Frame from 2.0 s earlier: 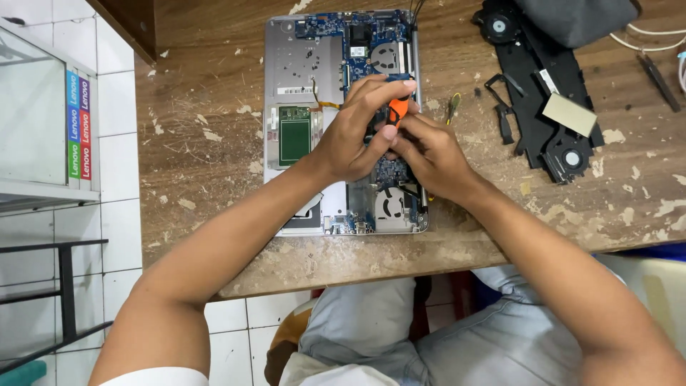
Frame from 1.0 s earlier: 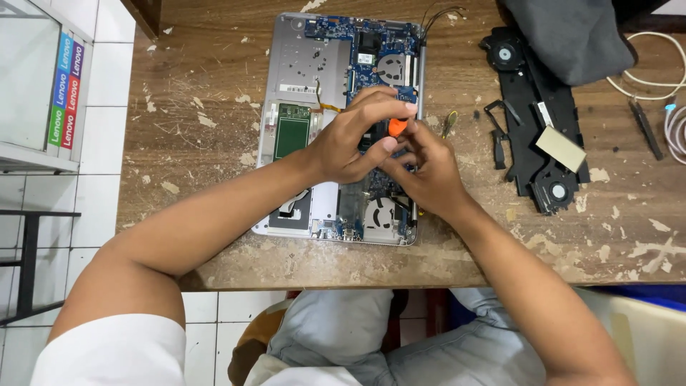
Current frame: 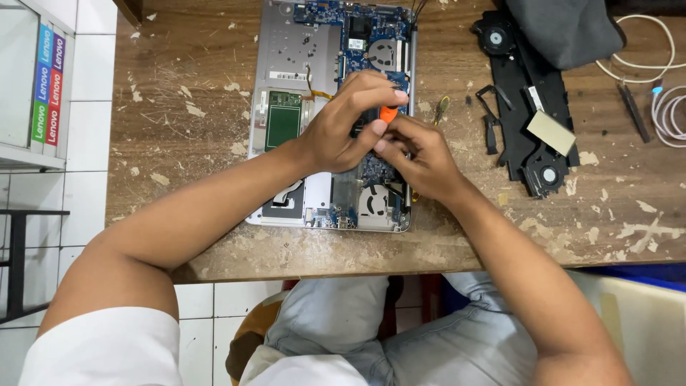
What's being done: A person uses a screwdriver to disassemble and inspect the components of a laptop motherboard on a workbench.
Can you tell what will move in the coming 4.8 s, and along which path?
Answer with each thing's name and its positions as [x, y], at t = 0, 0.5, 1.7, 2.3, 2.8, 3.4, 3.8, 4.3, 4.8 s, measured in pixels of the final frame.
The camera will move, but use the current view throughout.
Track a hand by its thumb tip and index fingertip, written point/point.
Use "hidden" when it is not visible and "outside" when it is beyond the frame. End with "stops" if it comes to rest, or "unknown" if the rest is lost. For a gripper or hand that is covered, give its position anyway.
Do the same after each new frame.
left hand: [381, 121]/[399, 100] [395, 133]/[398, 100] [381, 131]/[406, 97] [381, 127]/[406, 89] [384, 130]/[410, 91] [382, 129]/[408, 90] [380, 125]/[409, 92] [382, 134]/[411, 101] [382, 131]/[410, 97]
right hand: [375, 143]/[373, 139] [382, 141]/[371, 130] [376, 143]/[379, 125] [381, 142]/[376, 140] [373, 142]/[387, 125] [377, 140]/[377, 141] [375, 143]/[381, 131] stops

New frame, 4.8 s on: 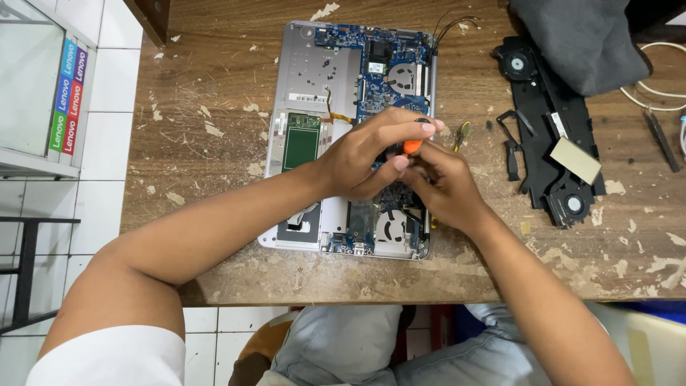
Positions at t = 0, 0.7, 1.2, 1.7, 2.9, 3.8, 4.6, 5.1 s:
orange and black screwdriver: [412, 147] [415, 150] [414, 147] [413, 150] [405, 157] [407, 163] [411, 155] [408, 154]
left hand: [406, 162]/[435, 129] [403, 163]/[436, 133] [411, 155]/[438, 129] [406, 159]/[436, 135] [422, 165]/[422, 143] [425, 171]/[425, 149] [407, 166]/[435, 139] [425, 175]/[432, 139]

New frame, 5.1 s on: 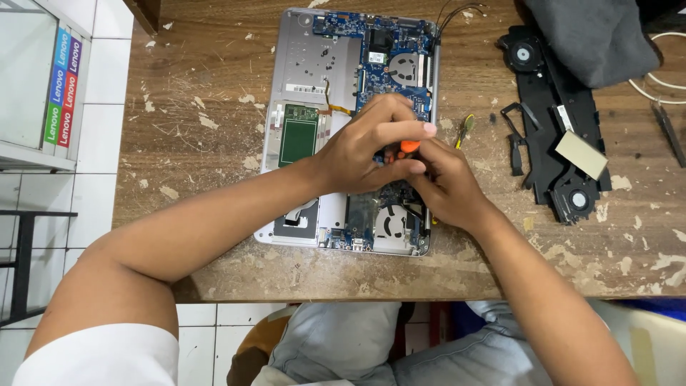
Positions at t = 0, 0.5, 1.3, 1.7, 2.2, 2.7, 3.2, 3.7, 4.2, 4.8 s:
left hand: [426, 169]/[434, 132] [426, 164]/[439, 132] [405, 160]/[441, 129] [403, 160]/[440, 127] [406, 165]/[444, 129] [407, 163]/[443, 126] [408, 167]/[444, 129] [406, 164]/[443, 126] [406, 157]/[440, 118] [406, 165]/[444, 127]
right hand: [401, 164]/[395, 158] [396, 164]/[396, 154] [394, 169]/[395, 151] [396, 162]/[388, 156] [403, 162]/[403, 154] [395, 161]/[392, 155] [405, 164]/[407, 149] [406, 159]/[408, 145] [402, 162]/[399, 154] [396, 175]/[398, 151]

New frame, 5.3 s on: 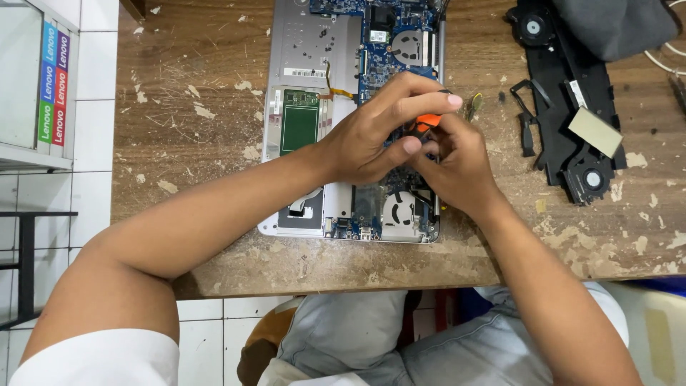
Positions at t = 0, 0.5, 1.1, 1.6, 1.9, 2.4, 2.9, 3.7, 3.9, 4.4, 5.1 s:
orange and black screwdriver: [427, 122] [423, 117] [424, 116] [423, 111] [423, 107] [425, 118] [420, 126] [417, 131] [425, 128] [420, 141] [418, 144]
left hand: [413, 147]/[456, 100] [415, 138]/[449, 97] [409, 134]/[447, 95] [414, 124]/[447, 82] [418, 116]/[447, 73] [421, 126]/[446, 97] [436, 136]/[443, 107] [423, 142]/[442, 115] [425, 136]/[451, 110] [428, 153]/[441, 127] [436, 156]/[449, 129]
right hand: [407, 147]/[414, 124] [406, 144]/[405, 139] [403, 153]/[419, 161] [398, 152]/[407, 137] [397, 152]/[406, 140] [408, 148]/[412, 153] [403, 150]/[399, 135] [406, 154]/[399, 144] [405, 152]/[404, 147] [404, 152]/[404, 154] [407, 156]/[409, 148]

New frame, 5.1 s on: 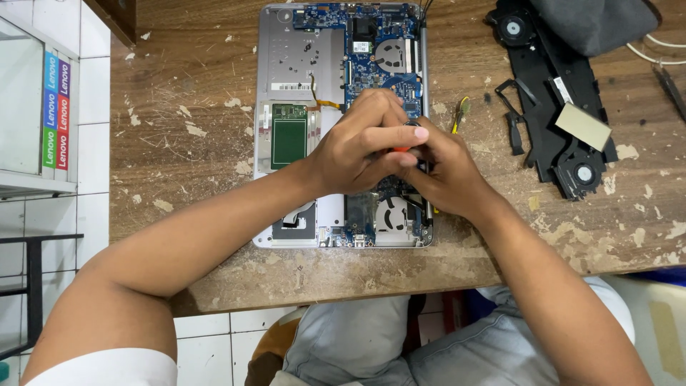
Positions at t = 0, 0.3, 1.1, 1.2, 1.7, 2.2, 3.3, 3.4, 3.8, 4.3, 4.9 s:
orange and black screwdriver: [401, 149] [406, 145] [401, 148] [400, 140] [401, 140] [399, 137] [403, 130] [401, 135] [405, 134] [402, 144] [401, 143]
left hand: [418, 160]/[427, 134] [400, 152]/[432, 128] [423, 157]/[425, 132] [410, 155]/[423, 121] [419, 159]/[420, 119] [415, 152]/[419, 115] [406, 138]/[427, 108] [416, 142]/[423, 114] [402, 145]/[432, 113] [421, 154]/[423, 125] [420, 148]/[423, 125]

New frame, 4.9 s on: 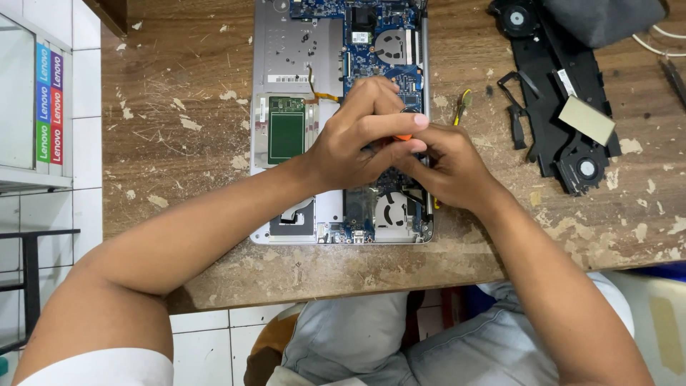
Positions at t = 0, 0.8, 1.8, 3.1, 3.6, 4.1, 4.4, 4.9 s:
left hand: [421, 142]/[425, 118] [426, 147]/[430, 116] [423, 156]/[425, 114] [402, 145]/[434, 122] [398, 133]/[424, 118] [398, 129]/[424, 112] [421, 144]/[413, 122] [418, 147]/[418, 122]
right hand: [392, 156]/[382, 147] [391, 155]/[387, 151] [396, 151]/[383, 139] [398, 149]/[388, 144] [395, 150]/[392, 155] [394, 151]/[392, 152] [391, 151]/[386, 133] [388, 155]/[381, 129]

